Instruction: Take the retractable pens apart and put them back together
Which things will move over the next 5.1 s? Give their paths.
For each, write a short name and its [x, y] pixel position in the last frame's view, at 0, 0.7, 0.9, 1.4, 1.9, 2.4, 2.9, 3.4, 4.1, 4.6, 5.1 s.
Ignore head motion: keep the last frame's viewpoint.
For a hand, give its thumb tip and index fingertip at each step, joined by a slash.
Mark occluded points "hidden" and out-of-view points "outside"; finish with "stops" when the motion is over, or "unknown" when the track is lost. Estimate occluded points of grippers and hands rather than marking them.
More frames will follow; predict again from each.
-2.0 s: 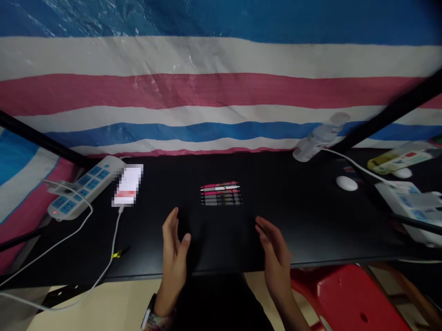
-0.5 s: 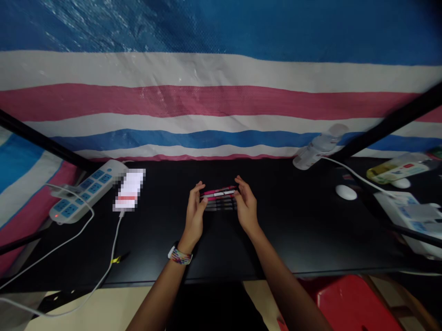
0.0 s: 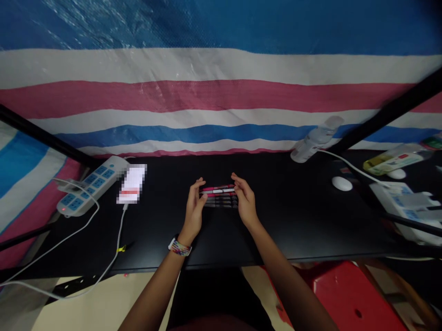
gray and black retractable pen: [221, 206] [221, 206] [221, 206] [221, 206] [221, 206] [217, 222] [219, 204] [216, 183] [217, 175] stops
right hand: [234, 185]/[230, 177] [230, 195]/[225, 191] [230, 196]/[226, 194] [229, 206]/[223, 203] [228, 225]/[219, 222] [228, 224]/[224, 225] [233, 200]/[231, 198] [226, 180]/[227, 179] [227, 173]/[228, 171] stops

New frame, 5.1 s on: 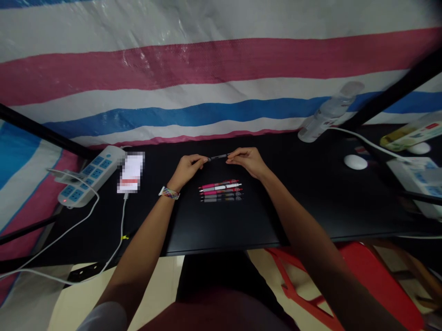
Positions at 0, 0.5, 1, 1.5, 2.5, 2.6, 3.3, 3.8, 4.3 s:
gray and black retractable pen: [218, 157] [217, 157] [217, 154] [215, 155] [214, 153] [214, 152] [215, 147] [215, 148] [215, 154]
left hand: [208, 158]/[208, 164] [207, 153]/[207, 162] [207, 154]/[206, 160] [204, 151]/[204, 156] [199, 148]/[197, 166] [200, 149]/[198, 161] [196, 147]/[195, 155] [197, 148]/[194, 154] [203, 152]/[200, 159]
right hand: [227, 158]/[230, 157] [227, 155]/[228, 152] [227, 154]/[228, 151] [227, 154]/[228, 151] [230, 153]/[232, 149] [231, 151]/[234, 148] [237, 142]/[240, 144] [237, 142]/[241, 145] [230, 150]/[233, 150]

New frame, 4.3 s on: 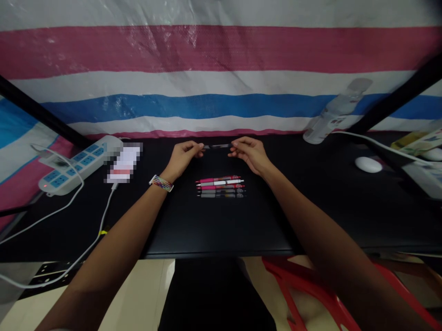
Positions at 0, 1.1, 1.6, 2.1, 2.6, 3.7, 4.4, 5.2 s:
left hand: [204, 142]/[200, 151] [205, 146]/[206, 140] [210, 152]/[207, 147] stops
right hand: [233, 141]/[236, 143] [230, 142]/[234, 145] [232, 143]/[234, 145] [229, 141]/[235, 144] [230, 140]/[235, 141] [233, 137]/[232, 141] [235, 139]/[230, 136] [234, 138]/[232, 134]

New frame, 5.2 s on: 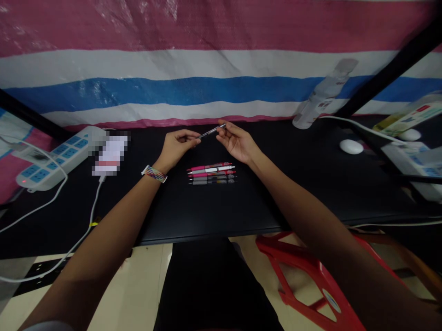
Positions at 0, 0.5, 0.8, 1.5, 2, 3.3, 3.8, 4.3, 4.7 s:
gray and black retractable pen: [209, 132] [209, 132] [212, 132] [211, 133] [211, 131] [212, 131] [212, 132] [213, 137] [212, 155]
left hand: [203, 141]/[200, 136] [203, 141]/[200, 137] [205, 142]/[200, 138] [205, 142]/[201, 138] [205, 143]/[201, 138] [206, 143]/[202, 140] [206, 144]/[201, 140] [204, 142]/[203, 141] [206, 156]/[206, 159]
right hand: [224, 124]/[221, 120] [223, 125]/[219, 118] [225, 122]/[221, 120] [224, 121]/[220, 120] [224, 120]/[220, 120] [220, 128]/[221, 121] [222, 129]/[222, 122] [213, 125]/[221, 134] [216, 153]/[218, 154]

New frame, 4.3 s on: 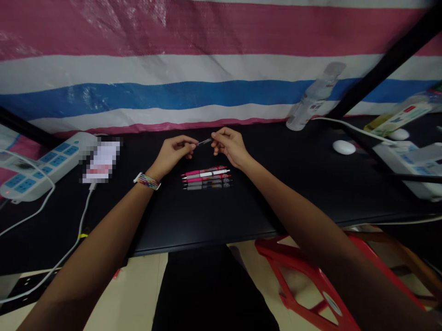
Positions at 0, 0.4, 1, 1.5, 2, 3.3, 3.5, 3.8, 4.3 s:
gray and black retractable pen: [206, 142] [206, 160] [208, 166] stops
gray and black retractable pen: [207, 187] [207, 187] [207, 187] [207, 187] [207, 187] [204, 181] [209, 165] [208, 152] [205, 145]
left hand: [198, 146]/[197, 145] [200, 160]/[200, 163] [204, 162]/[205, 166] [211, 174]/[211, 165] [211, 167]/[211, 166] [203, 149]/[206, 160] [214, 158]/[210, 163] [206, 148]/[203, 156] [202, 148]/[200, 145]
right hand: [207, 129]/[215, 137] [211, 157]/[213, 158] [218, 164]/[215, 164] [219, 172]/[224, 170] [220, 171]/[222, 172] [209, 183]/[211, 183] [213, 170]/[215, 168] [210, 153]/[217, 154] [220, 140]/[221, 140]

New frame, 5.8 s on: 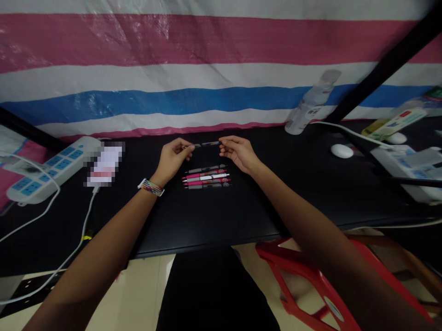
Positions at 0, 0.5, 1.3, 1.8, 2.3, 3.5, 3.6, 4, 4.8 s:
left hand: [196, 142]/[192, 149] [190, 136]/[182, 161] [188, 136]/[185, 149] [187, 142]/[185, 139] [186, 137]/[184, 144] [199, 149]/[195, 141] [196, 144]/[196, 143] [198, 148]/[198, 149] [196, 148]/[193, 145]
right hand: [217, 139]/[219, 140] [217, 141]/[219, 140] [223, 137]/[224, 137] [232, 133]/[231, 135] [233, 124]/[234, 134] [219, 133]/[222, 143] [219, 133]/[222, 143] [218, 134]/[222, 143] [226, 129]/[216, 135]

